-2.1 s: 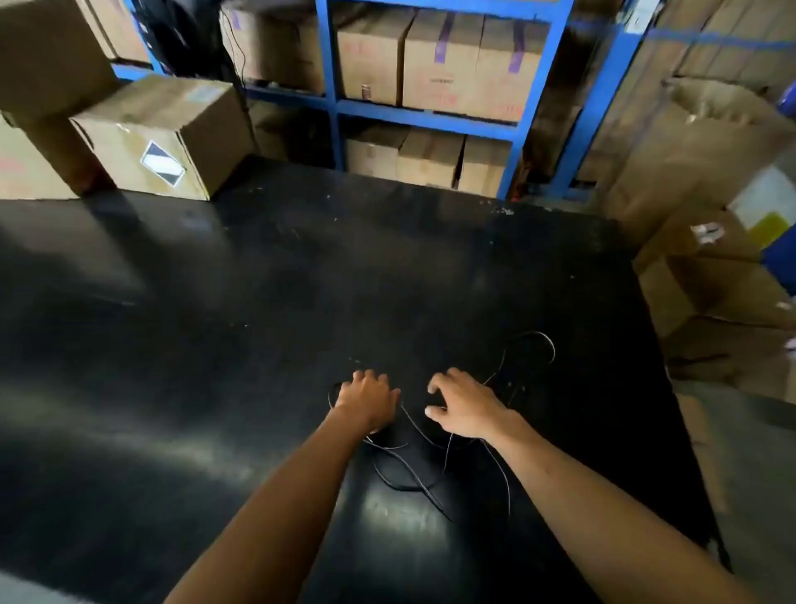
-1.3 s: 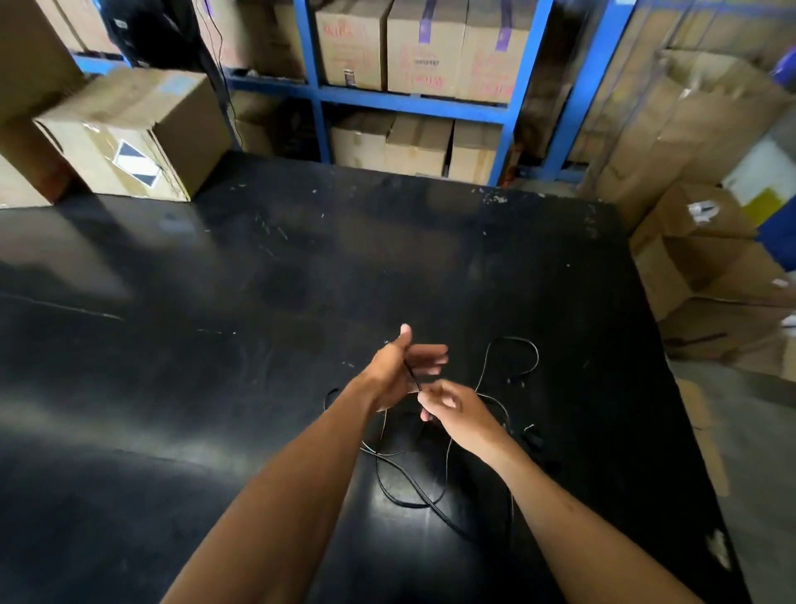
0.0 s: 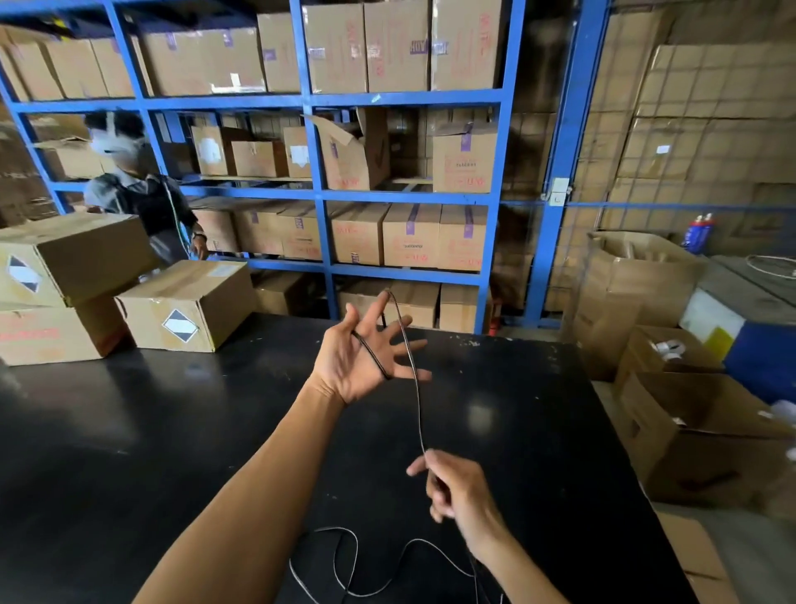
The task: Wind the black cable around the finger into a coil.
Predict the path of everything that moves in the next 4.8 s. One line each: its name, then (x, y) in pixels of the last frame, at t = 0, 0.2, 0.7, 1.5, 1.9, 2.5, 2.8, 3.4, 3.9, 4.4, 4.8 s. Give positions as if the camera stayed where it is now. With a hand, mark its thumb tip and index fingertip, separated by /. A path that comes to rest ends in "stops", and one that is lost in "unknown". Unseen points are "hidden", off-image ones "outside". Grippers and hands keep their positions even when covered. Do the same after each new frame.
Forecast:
black cable: (418, 405) (415, 389) (401, 398) (403, 462) (385, 360) (408, 451) (378, 390) (402, 446) (370, 386) (388, 415) (367, 401)
left hand: (366, 301)/(407, 295) (389, 305)/(433, 308) (387, 344)/(424, 357) (408, 386)/(449, 421) (344, 316)/(385, 311) (405, 378)/(447, 409) (354, 339)/(395, 349) (392, 368)/(442, 396) (342, 339)/(385, 344) (366, 350)/(418, 369) (347, 352)/(389, 364)
right hand: (426, 452)/(410, 476) (437, 427)/(442, 465) (446, 357)/(439, 378) (434, 350)/(445, 361) (423, 402)/(407, 407) (426, 359)/(445, 382) (419, 385)/(413, 412) (428, 415)/(448, 417) (406, 410)/(395, 424) (418, 401)/(427, 409) (400, 376)/(405, 387)

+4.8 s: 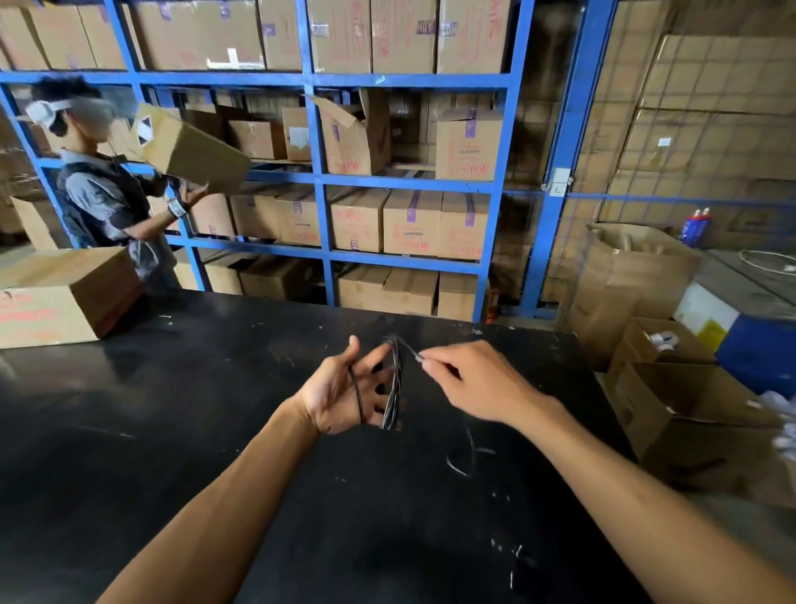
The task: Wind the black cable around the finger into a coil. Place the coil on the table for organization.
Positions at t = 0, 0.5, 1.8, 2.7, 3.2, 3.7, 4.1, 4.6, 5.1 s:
black cable: (394, 386) (411, 361) (433, 392) (439, 382) (452, 389) (453, 394) (467, 368) (459, 376) (461, 408)
left hand: (368, 337)/(410, 349) (387, 313)/(424, 315) (415, 327)/(472, 345) (412, 336)/(454, 349) (424, 338)/(465, 354) (458, 340)/(470, 371) (466, 392)/(465, 367) (442, 395)/(447, 394) (450, 388)/(457, 396)
right hand: (425, 361)/(428, 373) (429, 403)/(424, 416) (450, 392)/(452, 400) (452, 371)/(453, 357) (452, 376)/(459, 378) (462, 384)/(470, 379) (475, 373)/(477, 371) (485, 374)/(483, 371) (471, 388)/(457, 367)

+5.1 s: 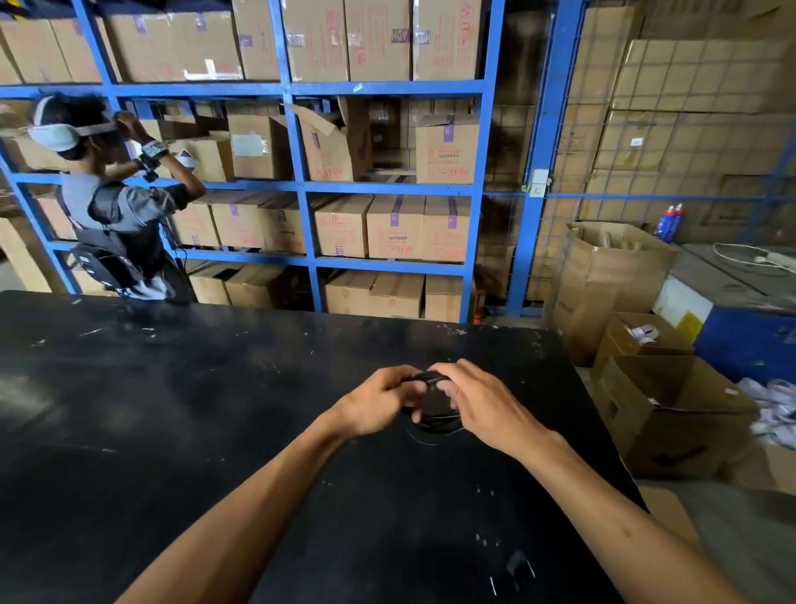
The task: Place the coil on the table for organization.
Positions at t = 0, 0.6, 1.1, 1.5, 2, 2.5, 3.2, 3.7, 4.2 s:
black cable: (434, 403) (435, 387) (439, 401) (452, 403) (459, 421) (457, 444) (453, 503) (460, 515) (468, 496)
small black tape strip: (521, 565) (521, 565) (521, 565) (521, 565) (521, 565) (521, 565) (517, 552) (509, 514) (486, 495)
left hand: (422, 385)/(430, 392) (426, 351)/(438, 373) (428, 370)/(432, 382) (439, 371)/(446, 371) (434, 402)/(441, 417) (447, 409)/(457, 433) (448, 474)/(451, 492) (455, 484)/(459, 503) (460, 463)/(468, 479)
right hand: (442, 384)/(429, 364) (455, 351)/(442, 358) (453, 372)/(441, 371) (468, 371)/(461, 377) (478, 389)/(468, 383) (464, 420)/(462, 413) (525, 564)/(507, 543) (534, 511)/(518, 507) (491, 493)/(481, 490)

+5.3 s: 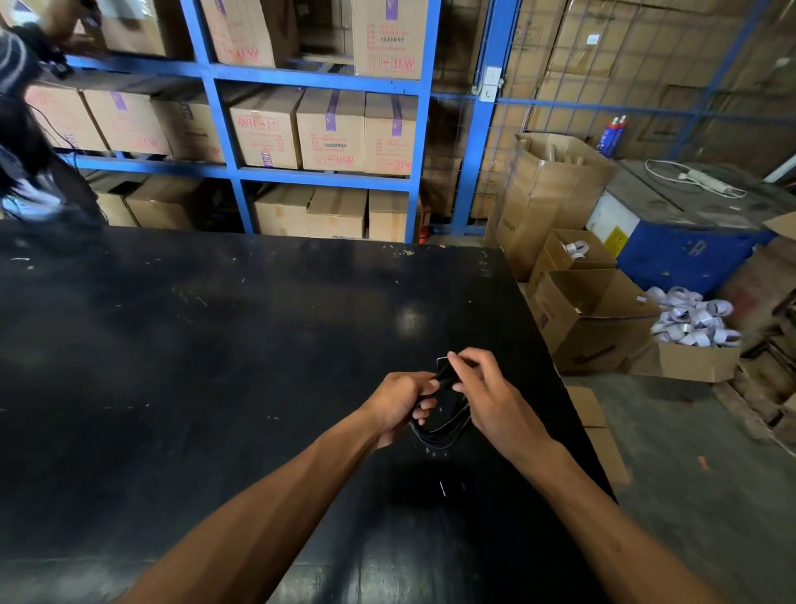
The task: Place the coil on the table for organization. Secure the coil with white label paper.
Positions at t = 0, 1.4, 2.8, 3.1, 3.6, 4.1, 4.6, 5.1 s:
black cable: (440, 413) (429, 404) (440, 387) (443, 391) (450, 388) (407, 441) (404, 455) (420, 456)
small black tape strip: (445, 369) (433, 369) (475, 364) (466, 383) (452, 410) (440, 434) (436, 445) (459, 460)
white label with black backing: (453, 488) (453, 488) (453, 488) (453, 488) (453, 488) (453, 488) (452, 470) (429, 435)
left hand: (434, 389)/(441, 393) (417, 382)/(436, 364) (416, 360)/(430, 357) (426, 364)/(436, 353) (426, 363)/(439, 347) (395, 408)/(400, 400) (390, 425)/(394, 422) (419, 426)/(427, 423)
right hand: (469, 400)/(450, 361) (438, 367)/(442, 364) (473, 365)/(472, 363) (452, 374)/(448, 355) (467, 365)/(460, 350) (456, 434)/(452, 429) (466, 460)/(459, 459) (443, 420)/(433, 421)

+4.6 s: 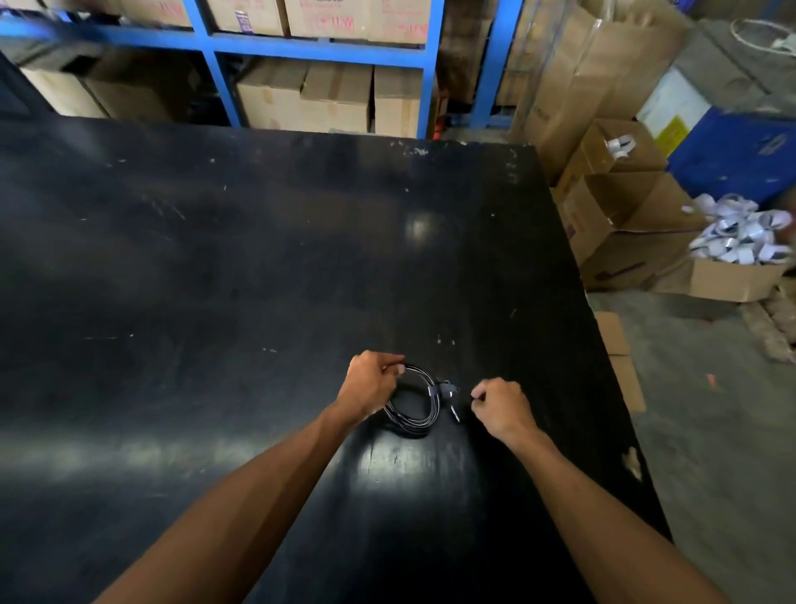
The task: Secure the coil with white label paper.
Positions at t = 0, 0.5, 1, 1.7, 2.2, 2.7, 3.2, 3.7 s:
black cable: (412, 399) (430, 406) (438, 412) (437, 408) (436, 403) (440, 390) (433, 373) (433, 367)
small black tape strip: (448, 391) (474, 414) (483, 411) (483, 404) (484, 399) (482, 410) hidden hidden
white label with black backing: (464, 411) (442, 384) (442, 391) (444, 372) (447, 359) (472, 354) (445, 335) (426, 334)
left hand: (397, 367)/(401, 362) (430, 375)/(440, 373) (426, 365)/(434, 367) (426, 358)/(441, 357) (428, 352)/(435, 346) (427, 365)/(435, 352) (413, 363)/(422, 355) (420, 364)/(402, 370)
right hand: (479, 402)/(472, 400) (458, 366)/(445, 366) (450, 360)/(438, 357) (451, 361)/(454, 360) (452, 352)/(463, 319) (475, 352)/(487, 329) (457, 375)/(463, 365) (456, 361)/(464, 344)

